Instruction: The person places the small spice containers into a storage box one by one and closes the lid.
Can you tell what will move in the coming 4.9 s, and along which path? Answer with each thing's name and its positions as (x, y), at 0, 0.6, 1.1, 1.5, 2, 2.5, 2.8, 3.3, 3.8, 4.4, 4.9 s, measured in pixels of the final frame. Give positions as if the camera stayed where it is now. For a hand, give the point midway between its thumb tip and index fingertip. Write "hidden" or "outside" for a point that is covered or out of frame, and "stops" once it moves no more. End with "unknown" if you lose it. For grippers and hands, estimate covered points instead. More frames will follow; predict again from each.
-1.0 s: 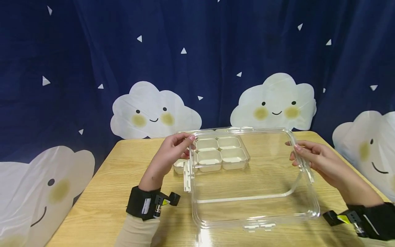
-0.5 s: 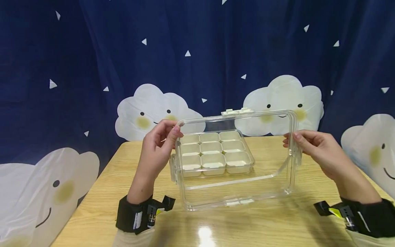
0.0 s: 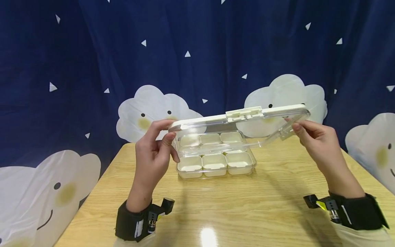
clear plastic box lid with white rim and latches: (236, 130) (231, 125) (221, 118) (218, 116) (219, 126) (220, 129) (222, 131) (222, 133) (220, 128) (217, 120) (216, 118)
left hand: (178, 129) (169, 128) (163, 121) (172, 123) (173, 125) (176, 128) (178, 128) (172, 130) (175, 129) (177, 129) (186, 132)
right hand: (291, 126) (292, 122) (273, 126) (271, 125) (269, 126) (270, 126) (271, 126) (272, 126) (271, 129) (267, 126) (264, 126)

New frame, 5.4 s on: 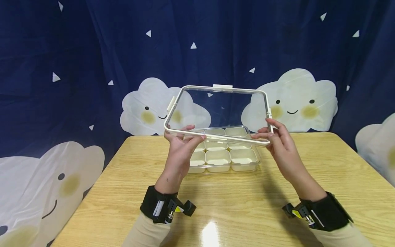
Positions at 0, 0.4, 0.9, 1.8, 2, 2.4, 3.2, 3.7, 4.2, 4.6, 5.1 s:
clear plastic box lid with white rim and latches: (220, 114) (221, 111) (223, 117) (215, 135) (216, 140) (216, 141) (217, 140) (217, 136) (218, 139) stops
left hand: (189, 129) (189, 127) (198, 133) (199, 150) (200, 151) (204, 154) (193, 151) (183, 151) (184, 156) stops
right hand: (268, 125) (263, 128) (261, 129) (251, 141) (251, 144) (252, 146) (257, 142) (259, 144) (259, 143) (258, 146) (256, 147)

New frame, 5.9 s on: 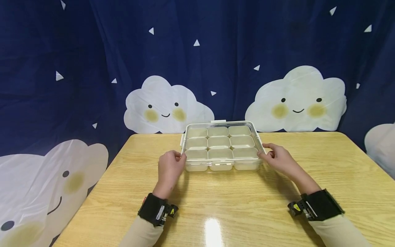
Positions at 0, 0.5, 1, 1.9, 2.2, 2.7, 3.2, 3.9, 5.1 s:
left hand: (185, 155) (217, 160) (229, 164) (226, 161) (219, 164) stops
right hand: (261, 148) (257, 155) (259, 150) (259, 150) (259, 150) (260, 150) (259, 151) (256, 150) (237, 165)

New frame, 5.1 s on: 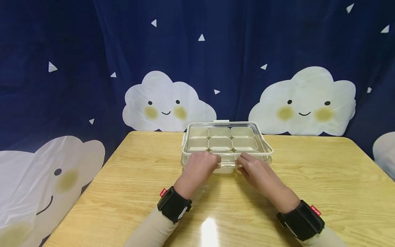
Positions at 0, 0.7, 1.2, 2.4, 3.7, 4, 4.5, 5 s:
left hand: (220, 167) (220, 170) (218, 166) (183, 154) (183, 157) (192, 157) (198, 157) (198, 156)
right hand: (240, 168) (241, 169) (245, 166) (266, 156) unknown

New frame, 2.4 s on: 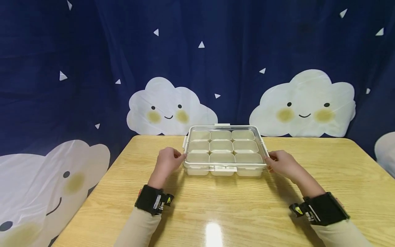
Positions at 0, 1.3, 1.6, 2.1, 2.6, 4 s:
left hand: (185, 156) (185, 159) (193, 159) (199, 158) stops

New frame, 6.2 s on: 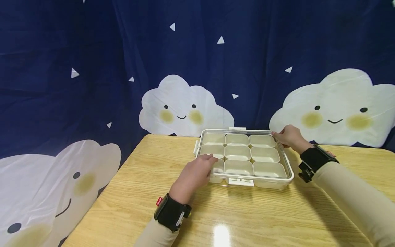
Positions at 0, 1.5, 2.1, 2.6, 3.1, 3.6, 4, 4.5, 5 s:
left hand: (214, 165) (196, 152) (199, 151) (204, 153) (203, 151) (244, 174) (242, 176) stops
right hand: (278, 138) (284, 156) stops

